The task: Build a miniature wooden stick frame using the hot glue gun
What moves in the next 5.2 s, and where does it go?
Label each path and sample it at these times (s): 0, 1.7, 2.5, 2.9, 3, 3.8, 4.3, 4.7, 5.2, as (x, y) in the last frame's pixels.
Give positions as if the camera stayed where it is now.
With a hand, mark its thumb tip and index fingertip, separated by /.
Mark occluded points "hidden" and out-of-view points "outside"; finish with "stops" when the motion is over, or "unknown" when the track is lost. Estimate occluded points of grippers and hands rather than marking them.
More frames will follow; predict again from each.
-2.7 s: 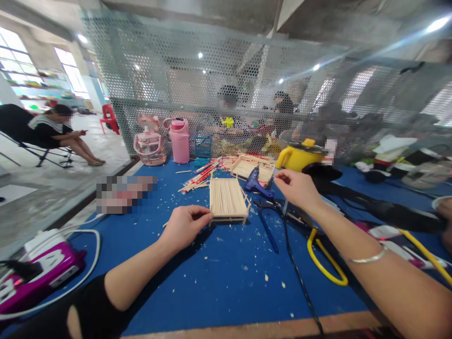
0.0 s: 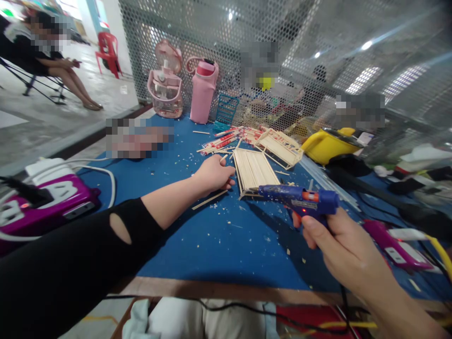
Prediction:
blue hot glue gun: (302, 202) (382, 168) (316, 161) (291, 158) stops
short wooden stick piece: (225, 157) (233, 154) (235, 165) (241, 168) (243, 169) (258, 177) (250, 185) stops
left hand: (236, 172)/(231, 164) (236, 161)/(238, 161) (244, 168)/(241, 166) (249, 175)/(247, 169) (250, 176)/(248, 168) (250, 174)/(247, 158) (232, 174)/(233, 165) (238, 178)/(239, 172) (243, 184)/(251, 168)
right hand: (305, 217)/(293, 203) (348, 179)/(371, 152) (315, 167)/(317, 155) (294, 168)/(294, 157) (298, 168)/(297, 157) (261, 177)/(257, 179) (256, 183)/(254, 187) (255, 184)/(253, 188) (301, 162)/(297, 154)

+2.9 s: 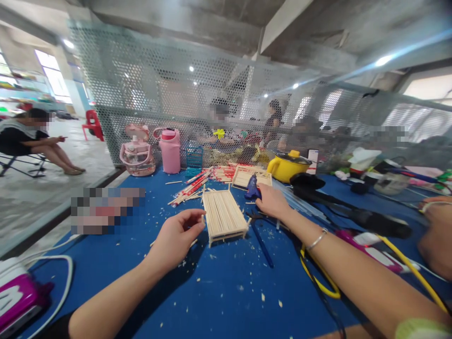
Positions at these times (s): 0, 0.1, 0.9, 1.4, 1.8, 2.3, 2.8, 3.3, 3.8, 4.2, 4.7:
short wooden stick piece: (201, 215) (203, 216) (215, 222) (212, 230) stops
left hand: (206, 223)/(207, 215) (206, 223)/(207, 214) (205, 222)/(204, 206) (195, 222)/(198, 212) (200, 226)/(203, 218) (202, 232)/(209, 213) (193, 235)/(217, 222) (193, 240)/(215, 227) (193, 238)/(212, 226) (191, 238)/(213, 226) (192, 235)/(200, 208)
right hand: (258, 197)/(256, 187) (261, 196)/(258, 186) (213, 223)/(212, 225) (214, 228)/(213, 232) (214, 229)/(213, 233) (239, 204)/(236, 196) (261, 209)/(252, 196) (265, 210)/(254, 199) stops

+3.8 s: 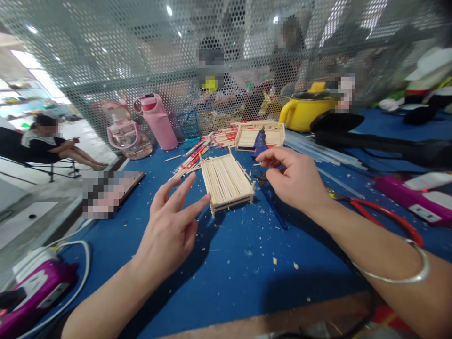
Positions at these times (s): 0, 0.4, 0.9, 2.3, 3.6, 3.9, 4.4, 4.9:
left hand: (190, 213)/(209, 198) (188, 213)/(211, 197) (188, 210)/(190, 180) (215, 208)/(213, 212) (214, 210)/(214, 212) (207, 213)/(202, 215) (189, 205)/(193, 193) (195, 204)/(200, 187)
right hand: (274, 170)/(257, 162) (272, 171)/(255, 164) (272, 170)/(255, 159) (238, 206)/(211, 195) (238, 206)/(210, 195) (251, 191)/(227, 151) (291, 154)/(294, 107) (271, 174)/(251, 146)

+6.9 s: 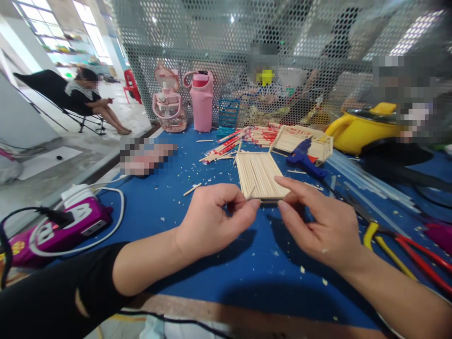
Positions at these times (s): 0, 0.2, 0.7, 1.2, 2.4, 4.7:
miniature wooden stick frame with slatted deck: (262, 176) (262, 176) (260, 176) (264, 176) (260, 176) (267, 185)
blue hot glue gun: (305, 157) (305, 157) (305, 157) (305, 157) (305, 157) (355, 246)
short wooden stick piece: (252, 193) (251, 193) (250, 194) (252, 192) (251, 194) (267, 205)
left hand: (254, 201)/(239, 218) (254, 201)/(239, 219) (255, 204)/(242, 220) (254, 202)/(241, 216) (250, 201)/(243, 206) (249, 209)/(253, 204)
right hand: (283, 202)/(273, 178) (282, 217)/(271, 199) (265, 246)/(248, 227) (278, 210)/(280, 212) (275, 200)/(254, 187) (363, 261)/(350, 273)

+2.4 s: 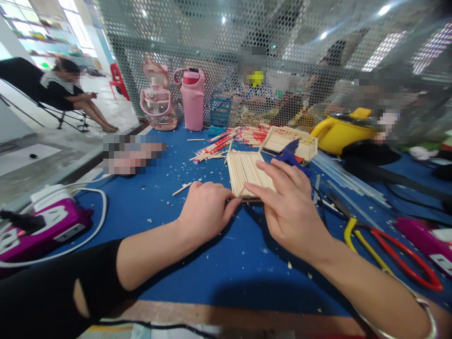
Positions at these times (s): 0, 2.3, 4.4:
miniature wooden stick frame with slatted deck: (250, 175) (257, 183) (257, 187)
blue hot glue gun: (290, 154) (337, 238) (372, 246)
short wooden stick piece: (242, 192) (256, 203) (257, 209)
left hand: (241, 199)/(234, 205) (239, 207)/(243, 202) (232, 167)/(231, 165)
right hand: (264, 198)/(244, 186) (344, 254)/(332, 266) (397, 267)/(344, 257)

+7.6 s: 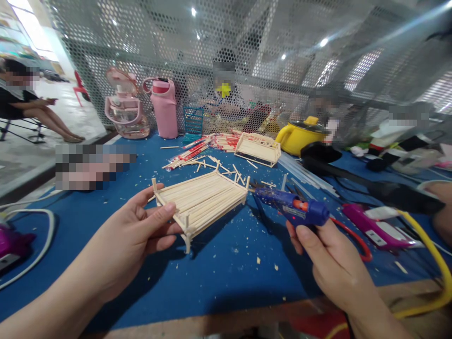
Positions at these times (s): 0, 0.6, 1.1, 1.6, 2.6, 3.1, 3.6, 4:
miniature wooden stick frame with slatted deck: (202, 202) (203, 200) (221, 204) (242, 211) (237, 211) (237, 211) (239, 210) (242, 210)
blue hot glue gun: (293, 206) (312, 171) (327, 144) (258, 157) (259, 161) stops
short wooden stick piece: (248, 184) (250, 182) (275, 201) (294, 231) (286, 232) (286, 233) (289, 232) (291, 233)
left hand: (183, 209)/(167, 186) (182, 211)/(168, 187) (195, 200)/(185, 179) (211, 196)/(203, 181) (191, 202)/(191, 196) (185, 224)/(189, 220) (201, 229)/(188, 226) (201, 226)/(188, 236)

